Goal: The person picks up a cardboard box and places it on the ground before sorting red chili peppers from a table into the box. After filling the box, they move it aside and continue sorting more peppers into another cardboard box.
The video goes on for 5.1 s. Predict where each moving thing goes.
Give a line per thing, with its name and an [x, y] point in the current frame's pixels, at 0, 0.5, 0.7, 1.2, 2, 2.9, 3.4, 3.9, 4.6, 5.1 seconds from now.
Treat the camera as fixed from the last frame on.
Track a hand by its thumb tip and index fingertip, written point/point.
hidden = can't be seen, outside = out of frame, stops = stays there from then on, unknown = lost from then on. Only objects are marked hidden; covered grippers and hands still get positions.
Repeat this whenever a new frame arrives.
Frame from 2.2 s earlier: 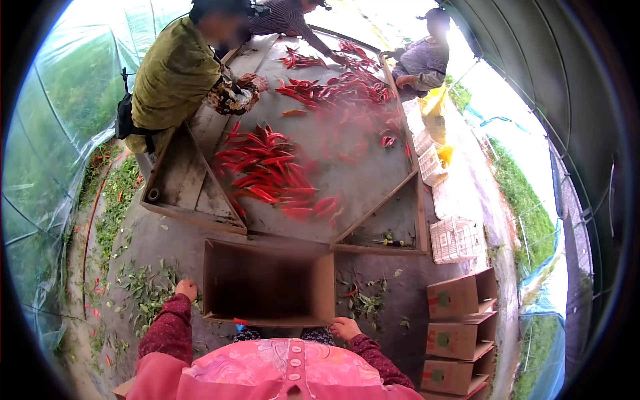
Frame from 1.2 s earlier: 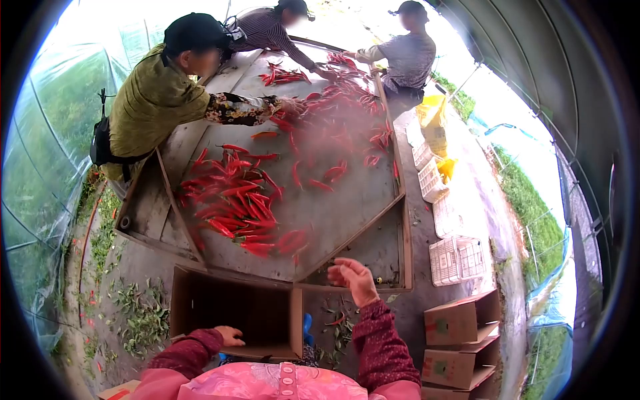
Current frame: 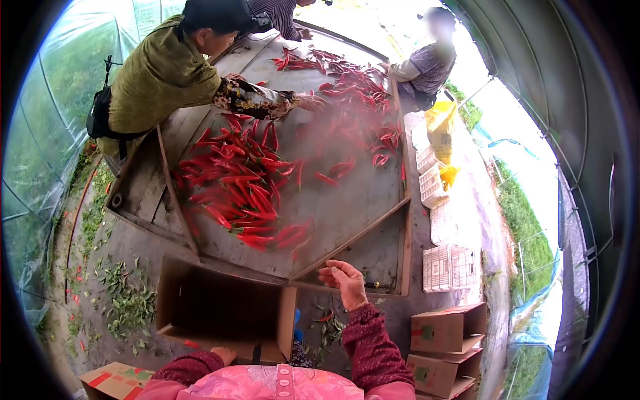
left hand: [231, 359]/[232, 357] [230, 360]/[230, 357] [229, 359]/[229, 356] [229, 359]/[229, 356] [226, 359]/[226, 356] [224, 349]/[223, 347] [214, 341]/[212, 339] [223, 340]/[220, 339] [223, 337]/[219, 333] [224, 326]/[220, 322]

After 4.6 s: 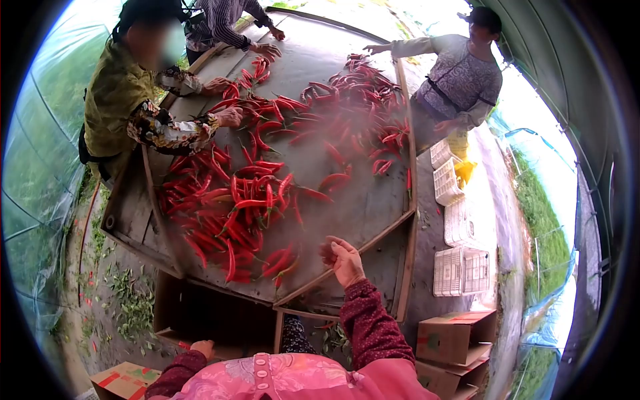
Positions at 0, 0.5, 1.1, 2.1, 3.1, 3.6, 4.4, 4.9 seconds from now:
left hand: [214, 351]/[210, 346] [213, 342]/[210, 337] [212, 344]/[209, 340] [215, 344]/[211, 339] [212, 327]/[209, 322] [189, 330]/[188, 328] unknown
right hand: [335, 245]/[329, 238] [338, 249]/[333, 243] [337, 242]/[332, 235] [338, 248]/[333, 241] [318, 261]/[313, 256] [305, 271]/[299, 265] [170, 292]/[170, 291] [208, 290]/[205, 289]

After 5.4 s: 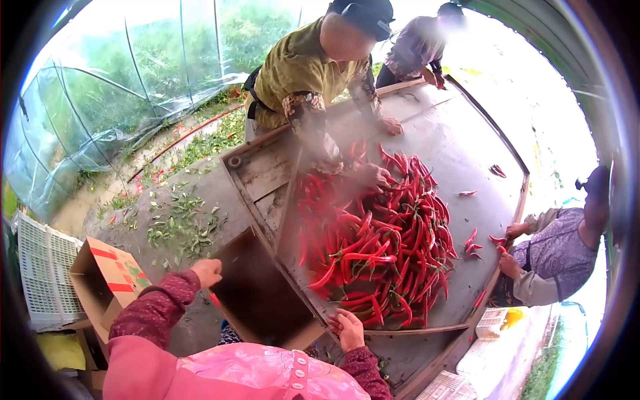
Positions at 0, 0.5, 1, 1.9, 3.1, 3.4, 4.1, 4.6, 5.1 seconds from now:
bunch of red chili peppers: hidden hidden hidden hidden hidden hidden [354, 244] [344, 253] [347, 250]
left hand: [220, 278]/[217, 274] [247, 297]/[246, 295] [247, 304]/[246, 302] [150, 291]/[147, 288] [374, 267]/[384, 247] [372, 259]/[373, 251] [299, 263]/[296, 258] [319, 259]/[317, 260] [334, 249]/[330, 248]
right hand: [341, 317]/[337, 311] [360, 324]/[358, 319] [358, 324]/[355, 319] [363, 326]/[360, 321] [397, 312]/[411, 302] [394, 308]/[401, 301] [409, 247]/[412, 243] [378, 243]/[392, 233] [366, 249]/[372, 238]

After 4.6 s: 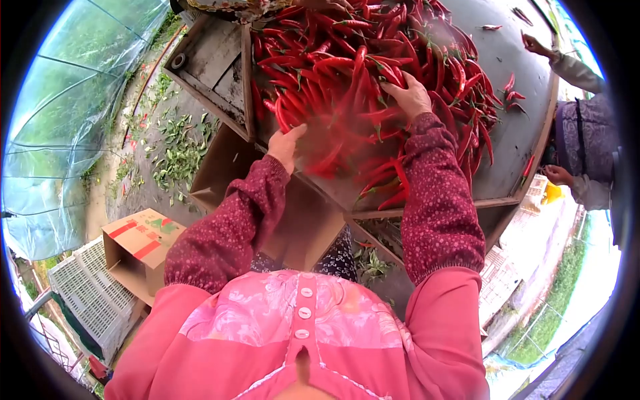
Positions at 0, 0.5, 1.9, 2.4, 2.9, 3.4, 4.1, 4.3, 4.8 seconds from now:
bunch of red chili peppers: hidden hidden [313, 84] [317, 77] [309, 91] [299, 113] [265, 178] hidden hidden
few red chili peppers: hidden hidden hidden hidden hidden hidden [264, 106] [264, 110] [281, 150]
left hand: [303, 126]/[303, 127] [317, 107]/[314, 106] [276, 103]/[279, 103] [299, 72]/[305, 76] [292, 76]/[300, 74] [290, 115]/[300, 110] [247, 190]/[243, 181] [262, 119]/[250, 106] [275, 152]/[266, 137]
right hand: [382, 85]/[401, 69] [366, 95]/[373, 80] [361, 79]/[366, 69] [315, 70]/[339, 46] [311, 94]/[324, 63] [311, 134]/[327, 98] [278, 231]/[272, 210] [292, 223]/[289, 210] [311, 222]/[310, 211]

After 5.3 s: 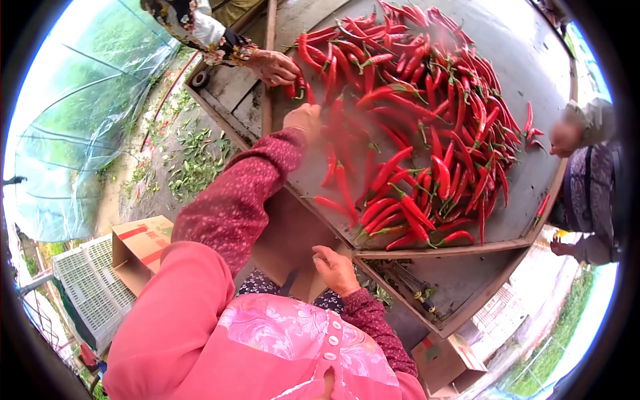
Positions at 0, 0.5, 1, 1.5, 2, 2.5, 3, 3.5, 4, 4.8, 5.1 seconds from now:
bunch of red chili peppers: hidden [424, 211] [424, 211] [424, 211] [442, 199] [446, 191] [441, 178] [390, 173] [261, 220] hidden hidden
handful of red chili peppers: hidden hidden hidden hidden hidden hidden hidden hidden [321, 210] [352, 200] [362, 196]
left hand: [316, 117]/[314, 112] [350, 158]/[347, 152] [357, 185]/[348, 167] [375, 183]/[363, 164] [419, 176]/[405, 166] [439, 171]/[433, 169] [435, 167]/[434, 168] [361, 186]/[372, 185] [257, 244]/[263, 229] [367, 212]/[384, 188] [366, 205]/[368, 193]
right hand: [317, 260]/[316, 248] [463, 236]/[465, 228] [464, 220]/[467, 217] [466, 227]/[472, 221] [468, 188]/[486, 182] [450, 186]/[483, 177] [443, 179]/[468, 162] [391, 206]/[424, 174] [280, 253]/[287, 217] [464, 221]/[474, 216] [465, 240]/[471, 234]

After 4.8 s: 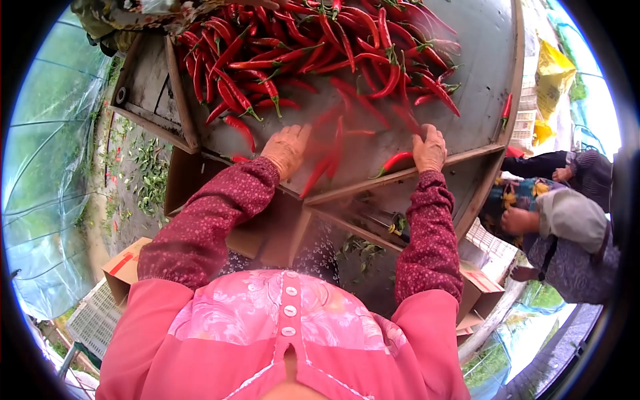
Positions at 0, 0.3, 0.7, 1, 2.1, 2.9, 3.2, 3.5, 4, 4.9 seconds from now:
handful of red chili peppers: [281, 149] [292, 142] [333, 150] [320, 153] [303, 128] hidden hidden hidden hidden hidden
pair of red chili peppers: [400, 159] [400, 152] [382, 154] [403, 141] hidden hidden hidden hidden hidden hidden
left hand: [299, 155]/[308, 125] [296, 149]/[295, 136] [339, 164]/[326, 146] [324, 170]/[317, 156] [302, 138]/[306, 133] [236, 181]/[236, 173] [248, 148]/[249, 143] [244, 110]/[243, 102] [213, 87]/[193, 87] [239, 74]/[234, 72]
right hand: [415, 137]/[425, 129] [420, 155]/[424, 147] [399, 163]/[398, 150] [407, 155]/[409, 141] [307, 148]/[317, 136] [345, 124]/[354, 110] [343, 120]/[346, 114] [353, 227]/[353, 225] [350, 87]/[349, 77] [277, 66]/[298, 41]

